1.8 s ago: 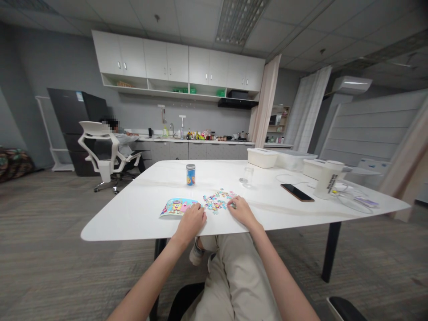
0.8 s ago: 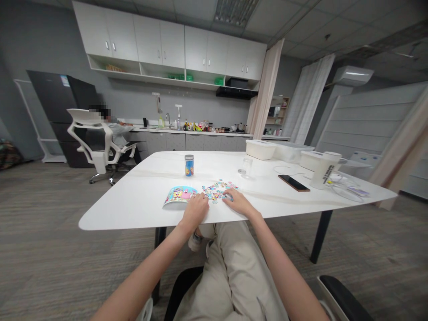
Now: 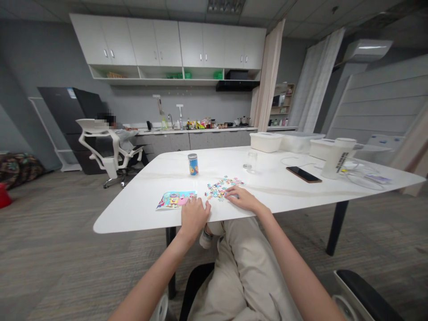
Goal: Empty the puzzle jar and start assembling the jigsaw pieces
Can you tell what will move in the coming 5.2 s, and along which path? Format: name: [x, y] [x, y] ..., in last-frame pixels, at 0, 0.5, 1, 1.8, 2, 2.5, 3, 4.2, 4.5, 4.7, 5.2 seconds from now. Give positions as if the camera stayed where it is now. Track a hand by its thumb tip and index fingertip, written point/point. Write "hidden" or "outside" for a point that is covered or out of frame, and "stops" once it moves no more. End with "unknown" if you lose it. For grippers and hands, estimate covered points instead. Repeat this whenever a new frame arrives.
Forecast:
right hand: [228, 197]/[224, 199] [229, 195]/[225, 193] [229, 196]/[224, 195] [232, 194]/[225, 187] [233, 193]/[226, 183] [230, 194]/[226, 194] [228, 194]/[223, 191] [245, 193]/[240, 189] [244, 200]/[239, 199] [244, 198]/[239, 195] [234, 197]/[229, 191]

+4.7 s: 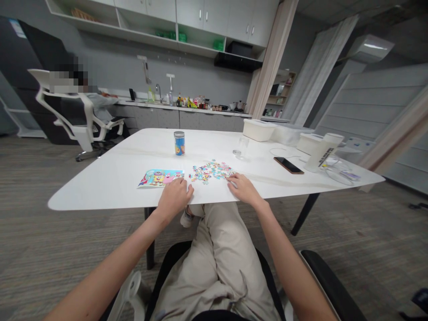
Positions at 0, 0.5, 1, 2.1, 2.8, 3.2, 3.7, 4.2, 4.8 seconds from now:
curled cartoon picture sheet: [161, 178] [161, 178] [164, 177] [165, 179] [167, 176] [173, 164] [173, 160] [176, 165] [169, 173]
left hand: [187, 188]/[188, 188] [190, 186]/[188, 186] [193, 188]/[194, 181] [188, 187]/[187, 187] [188, 188]/[186, 182] stops
right hand: [229, 184]/[225, 180] [220, 182]/[215, 176] [200, 187]/[197, 179] [202, 188]/[200, 180] [194, 188]/[189, 181] [194, 190]/[188, 182] [196, 193]/[190, 182] [203, 182]/[200, 177] [218, 177]/[223, 170]

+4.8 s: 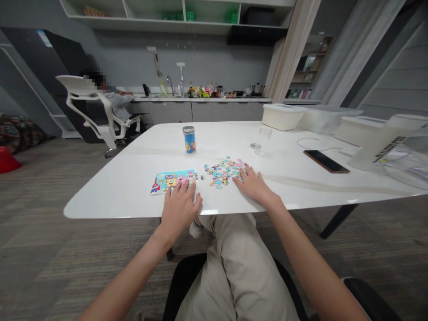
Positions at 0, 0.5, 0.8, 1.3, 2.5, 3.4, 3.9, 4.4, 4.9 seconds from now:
pile of jigsaw pieces: [225, 172] [223, 173] [221, 172] [224, 169] [217, 171] [215, 174] stops
left hand: [196, 195]/[196, 183] [198, 191]/[193, 183] [213, 188]/[210, 177] [227, 185]/[221, 178] [208, 173]/[201, 172] [199, 167]/[201, 168] [201, 167]/[202, 167] [213, 173]/[212, 173] [211, 172]/[212, 174]
right hand: [234, 177]/[240, 169] [230, 161]/[224, 157] [226, 160]/[223, 158] [230, 153]/[220, 159] [225, 169]/[220, 169] [216, 172]/[210, 173] [218, 172]/[215, 172] stops

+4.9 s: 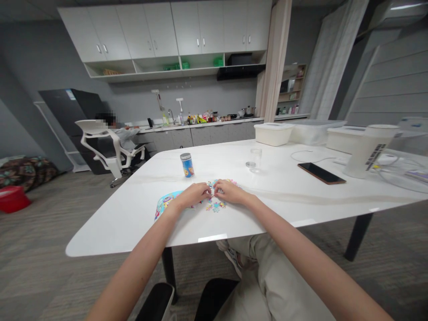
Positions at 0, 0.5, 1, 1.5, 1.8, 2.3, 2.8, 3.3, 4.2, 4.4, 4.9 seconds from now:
pile of jigsaw pieces: [215, 197] [214, 197] [214, 197] [215, 198] [215, 197] [217, 196] [218, 197] [225, 191] [223, 189] [221, 189] [220, 184]
left hand: [209, 195]/[210, 196] [208, 195]/[211, 197] [210, 195]/[210, 197] [211, 196]/[211, 198] [211, 196]/[211, 198] [213, 200]/[213, 199] [212, 193]/[213, 191] [214, 209]/[208, 197] [218, 200]/[217, 198] [220, 203]/[224, 204] [221, 203]/[219, 199]
right hand: [216, 194]/[215, 196] [217, 195]/[215, 196] [217, 193]/[213, 196] [216, 194]/[214, 195] [215, 194]/[214, 195] [216, 199]/[216, 199] [216, 193]/[216, 192] [242, 181]/[241, 185] [232, 189]/[232, 195] [230, 186]/[229, 189] [229, 179]/[232, 180]

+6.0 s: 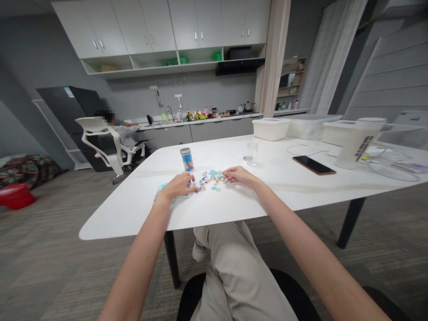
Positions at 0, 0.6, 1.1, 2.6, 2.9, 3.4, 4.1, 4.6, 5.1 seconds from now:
left hand: [198, 187]/[194, 184] [204, 182]/[203, 180] [207, 182]/[207, 182] [212, 187]/[214, 184] [212, 187]/[214, 185] [213, 188]/[215, 186] [226, 196]/[229, 189] [227, 199]/[230, 196] [223, 197]/[226, 196]
right hand: [223, 175]/[223, 176] [223, 176]/[222, 174] [225, 173]/[226, 171] [230, 178]/[225, 174] [229, 181]/[225, 174] [231, 185]/[226, 177] [238, 176]/[231, 174] [232, 180]/[226, 178] [231, 182]/[229, 179]

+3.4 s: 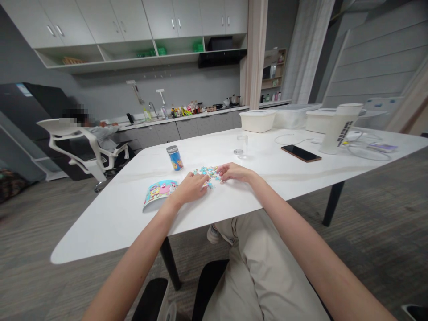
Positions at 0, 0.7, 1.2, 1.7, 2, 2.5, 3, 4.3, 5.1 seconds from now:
left hand: [205, 186]/[207, 184] [219, 193]/[222, 186] [221, 196]/[223, 193] [217, 195]/[219, 192] [216, 195]/[219, 191] [216, 193]/[219, 191] [216, 192]/[219, 189] [215, 186]/[219, 183] [223, 199]/[226, 196]
right hand: [223, 181]/[217, 174] [230, 171]/[223, 170] [224, 176]/[218, 175] [224, 177]/[221, 175] [224, 177]/[221, 176] [222, 179]/[219, 178] [222, 179]/[217, 181] [240, 181]/[228, 181] [235, 183]/[222, 184]

